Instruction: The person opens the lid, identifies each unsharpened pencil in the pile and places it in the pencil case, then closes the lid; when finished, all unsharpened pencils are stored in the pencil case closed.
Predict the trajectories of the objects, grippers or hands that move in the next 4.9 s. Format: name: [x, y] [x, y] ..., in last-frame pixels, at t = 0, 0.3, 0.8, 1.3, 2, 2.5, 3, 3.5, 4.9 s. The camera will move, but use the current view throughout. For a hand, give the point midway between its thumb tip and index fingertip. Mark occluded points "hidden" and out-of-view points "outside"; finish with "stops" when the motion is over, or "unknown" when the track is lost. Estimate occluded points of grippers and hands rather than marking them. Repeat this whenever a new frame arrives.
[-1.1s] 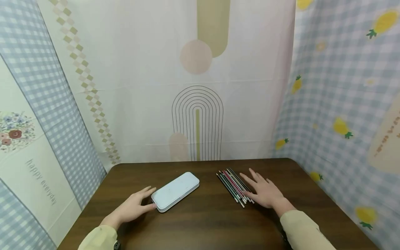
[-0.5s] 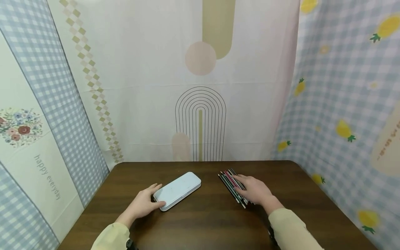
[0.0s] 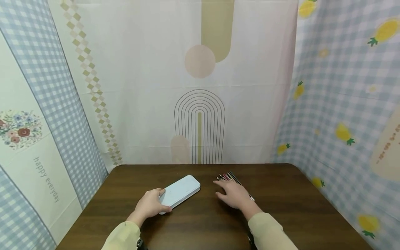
light blue pencil case: [178, 194] [184, 200] [187, 201] [189, 202] [187, 201] stops
left hand: [170, 199] [173, 203] [176, 204] [182, 205] [181, 206] [177, 205] stops
right hand: [216, 187] [210, 192] [199, 204] [195, 209] stops

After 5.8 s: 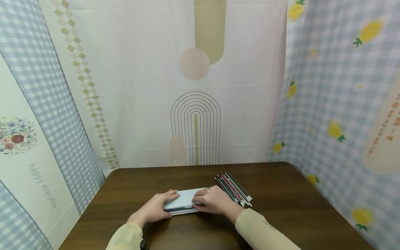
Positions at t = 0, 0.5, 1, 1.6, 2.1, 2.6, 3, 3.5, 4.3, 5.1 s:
left hand: [178, 203] [173, 203] [170, 198] [166, 190] [166, 185] [167, 184] [169, 195] [169, 195] [167, 197] [169, 200]
right hand: [195, 203] [201, 202] [207, 191] [212, 196] [211, 199] [209, 197] [208, 199] stops

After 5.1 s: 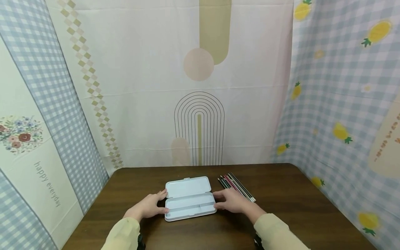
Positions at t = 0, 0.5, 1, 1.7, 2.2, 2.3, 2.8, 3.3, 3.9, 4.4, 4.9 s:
dark green pencil with white end: [243, 187] [243, 187] [243, 187] [244, 186] [244, 185] [244, 185] [244, 183] [238, 174] [226, 175] [222, 179] [213, 184]
right hand: [214, 200] [236, 186] [250, 189] [252, 191] [254, 193] [254, 193] [254, 193] [249, 188] [240, 186] [237, 189] [230, 191]

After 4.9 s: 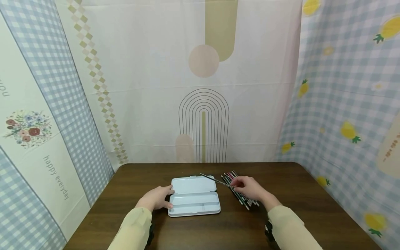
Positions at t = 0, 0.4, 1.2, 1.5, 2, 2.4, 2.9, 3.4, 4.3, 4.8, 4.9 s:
dark green pencil with white end: [217, 181] [210, 187] [199, 192] [196, 195] [191, 198] [189, 200] [193, 202] stops
right hand: [234, 188] [228, 192] [218, 194] [215, 196] [209, 197] [207, 198] [210, 197] [218, 195] [252, 187] [253, 191] [253, 190]

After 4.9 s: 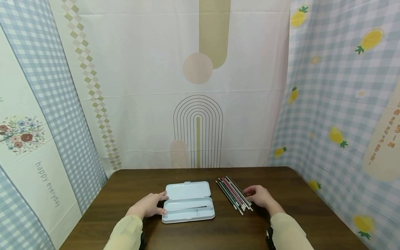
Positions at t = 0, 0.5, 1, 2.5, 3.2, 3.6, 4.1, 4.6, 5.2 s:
black pencil: [239, 190] [241, 190] [244, 190] [205, 189] [188, 203] [185, 206] stops
right hand: [247, 195] [249, 196] [250, 196] [219, 194] [205, 201] [201, 202] [202, 200] [205, 201] [207, 200]

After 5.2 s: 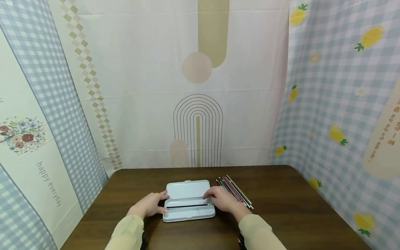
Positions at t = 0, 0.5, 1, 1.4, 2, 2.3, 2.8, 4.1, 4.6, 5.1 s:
right hand: [208, 198] [209, 197] [215, 197] [223, 195] [244, 190] [245, 193] [247, 194] stops

